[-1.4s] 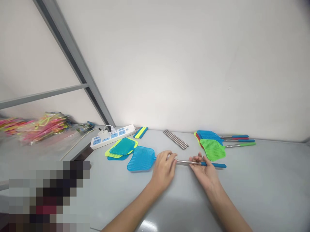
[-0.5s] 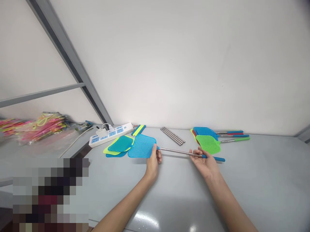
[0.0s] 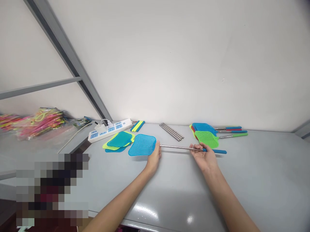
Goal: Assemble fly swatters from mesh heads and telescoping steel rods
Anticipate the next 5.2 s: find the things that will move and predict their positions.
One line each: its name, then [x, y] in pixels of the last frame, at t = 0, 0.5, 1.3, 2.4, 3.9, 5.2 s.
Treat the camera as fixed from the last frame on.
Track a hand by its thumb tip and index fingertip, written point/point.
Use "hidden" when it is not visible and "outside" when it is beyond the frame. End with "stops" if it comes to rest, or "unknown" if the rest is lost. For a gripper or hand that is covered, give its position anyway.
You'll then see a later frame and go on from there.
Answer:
blue fly swatter with steel shaft: [172, 147] [176, 150] [172, 150] [170, 151] [176, 154] [171, 152]
right hand: [202, 145]/[205, 146] [209, 150]/[211, 159] [201, 147]/[204, 152] [200, 152]/[204, 156] [209, 151]/[209, 162] [197, 148]/[200, 148]

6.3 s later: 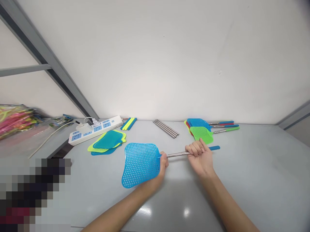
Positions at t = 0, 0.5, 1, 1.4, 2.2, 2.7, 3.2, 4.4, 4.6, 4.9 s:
blue fly swatter with steel shaft: [170, 155] [164, 160] [164, 162] [167, 153] [160, 151] [164, 155] [166, 156] [165, 156] [165, 156] [161, 156]
left hand: [166, 154]/[163, 167] [170, 161]/[169, 167] [171, 162]/[169, 167] [164, 151]/[163, 165] [152, 147]/[157, 159] [162, 150]/[159, 164] [161, 150]/[162, 164] [164, 151]/[164, 165] [166, 150]/[164, 164] [169, 151]/[166, 164]
right hand: [200, 139]/[203, 151] [194, 144]/[199, 154] [191, 143]/[195, 155] [194, 141]/[195, 150] [198, 139]/[198, 144] [200, 142]/[205, 153] [204, 144]/[205, 157] [199, 148]/[202, 158] stops

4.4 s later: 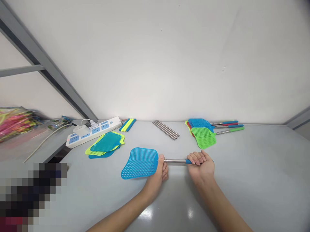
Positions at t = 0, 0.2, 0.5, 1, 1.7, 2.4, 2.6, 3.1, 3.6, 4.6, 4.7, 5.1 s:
blue fly swatter with steel shaft: [165, 160] [165, 160] [161, 160] [169, 150] [186, 152] [180, 153] [180, 153] [180, 151] [178, 148] [180, 148] stops
left hand: [164, 155]/[163, 170] [165, 154]/[164, 169] [169, 155]/[166, 169] [160, 151]/[165, 161] [163, 154]/[167, 153] [160, 150]/[162, 149] [160, 150]/[161, 149] [158, 149]/[160, 148] [155, 147]/[157, 146] [156, 147]/[160, 147] [156, 147]/[160, 146] [155, 148]/[159, 151]
right hand: [201, 151]/[205, 162] [200, 150]/[204, 160] [199, 150]/[204, 160] [208, 148]/[212, 156] [227, 139]/[231, 148] [216, 141]/[219, 149] [215, 141]/[219, 149] [213, 139]/[215, 146] [194, 140]/[193, 144] [190, 144]/[192, 146] [190, 144]/[192, 145] [187, 145]/[187, 147]

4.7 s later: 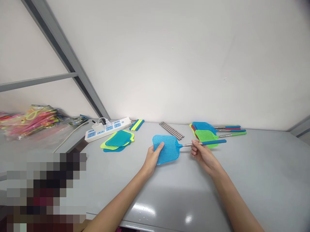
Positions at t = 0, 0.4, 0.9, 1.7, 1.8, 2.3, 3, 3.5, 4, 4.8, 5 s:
blue fly swatter with steel shaft: [184, 145] [186, 145] [188, 144] [207, 142] [209, 142] [211, 134] [212, 131] [213, 133] [210, 132] stops
blue mesh swatter head: [118, 139] [118, 139] [118, 139] [118, 139] [118, 139] [118, 139] [120, 139] [122, 138] [121, 137] [141, 133] [144, 134]
left hand: [163, 143]/[167, 144] [162, 145]/[165, 147] [168, 148]/[171, 151] [165, 147]/[169, 148] [162, 145]/[167, 147] [140, 141]/[135, 138] [143, 143]/[136, 141] [143, 144]/[136, 145] [141, 139]/[133, 136] [158, 145]/[156, 135] [159, 148]/[159, 139]
right hand: [193, 142]/[195, 144] [191, 142]/[190, 145] [189, 143]/[188, 145] [208, 140]/[210, 141] [212, 140]/[213, 141] [216, 134]/[220, 135] [227, 133]/[227, 132] [227, 133]/[227, 132] [234, 133]/[234, 130] [186, 136]/[186, 132] [184, 136]/[184, 131]

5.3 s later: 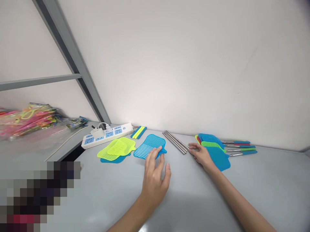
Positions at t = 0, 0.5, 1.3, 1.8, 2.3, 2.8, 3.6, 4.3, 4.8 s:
blue mesh swatter head: [150, 147] [149, 147] [152, 147] [155, 148] [152, 147] [157, 145] [159, 148] [165, 149] [163, 148]
telescoping steel rod: [178, 140] [180, 140] [182, 139] [191, 133] [216, 146] [215, 143] [215, 139] [218, 134] [227, 142]
left hand: [166, 166]/[168, 156] [164, 163]/[165, 153] [165, 162]/[166, 153] [167, 162]/[168, 151] [166, 161]/[165, 148] [168, 163]/[170, 153] stops
right hand: [189, 149]/[189, 145] [191, 147]/[189, 144] [192, 144]/[190, 148] [202, 140]/[197, 143] [231, 127]/[230, 128] [228, 128]/[231, 128] [227, 130]/[232, 133] [231, 127]/[237, 132] [236, 122]/[230, 128]

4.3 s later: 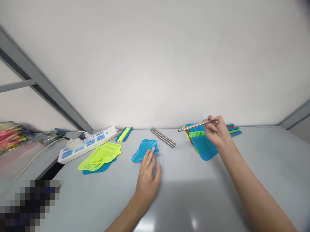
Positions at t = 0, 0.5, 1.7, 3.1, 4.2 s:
blue mesh swatter head: [144, 151] [142, 150] [140, 154] [139, 157] [140, 158]
telescoping steel rod: [197, 125] [206, 132] [174, 143] [181, 152] [181, 154]
left hand: [159, 165]/[159, 153] [157, 162]/[158, 152] [159, 167]/[155, 152] [159, 172]/[156, 159] [161, 173]/[157, 156]
right hand: [211, 115]/[217, 120] [215, 109]/[210, 116] [186, 128]/[184, 134] [202, 150]/[195, 151] [202, 152]/[195, 153]

